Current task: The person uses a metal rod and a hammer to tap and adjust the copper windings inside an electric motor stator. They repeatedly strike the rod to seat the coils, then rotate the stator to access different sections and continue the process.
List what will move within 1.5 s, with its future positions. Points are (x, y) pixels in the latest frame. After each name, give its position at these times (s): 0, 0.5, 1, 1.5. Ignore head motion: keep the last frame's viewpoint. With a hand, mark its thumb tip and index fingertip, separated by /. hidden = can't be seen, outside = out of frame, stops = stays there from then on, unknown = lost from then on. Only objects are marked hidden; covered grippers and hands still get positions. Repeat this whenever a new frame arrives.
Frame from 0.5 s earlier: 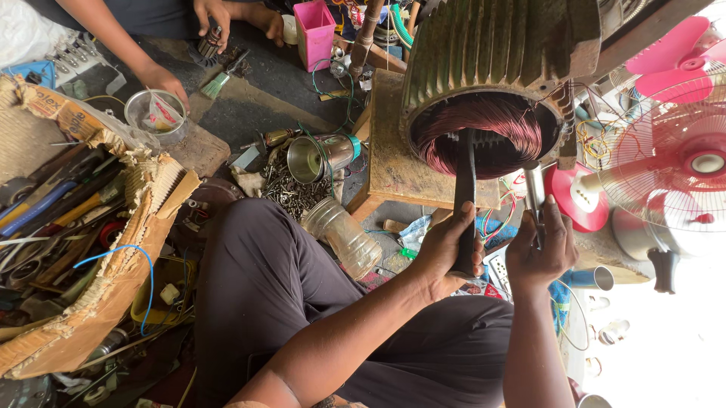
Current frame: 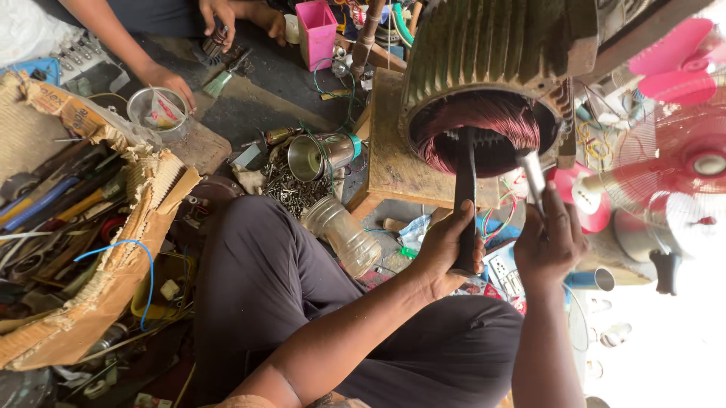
long dark flat rod: (465, 198) (465, 206) (465, 210) (462, 216)
shiny metal hammer bar: (535, 187) (542, 188) (536, 182) (516, 179)
left hand: (465, 203)/(473, 221) (466, 213)/(473, 236) (465, 220)/(472, 246) (457, 231)/(466, 258)
right hand: (527, 204)/(531, 187) (527, 197)/(532, 184) (542, 203)/(553, 184) (528, 202)/(529, 180)

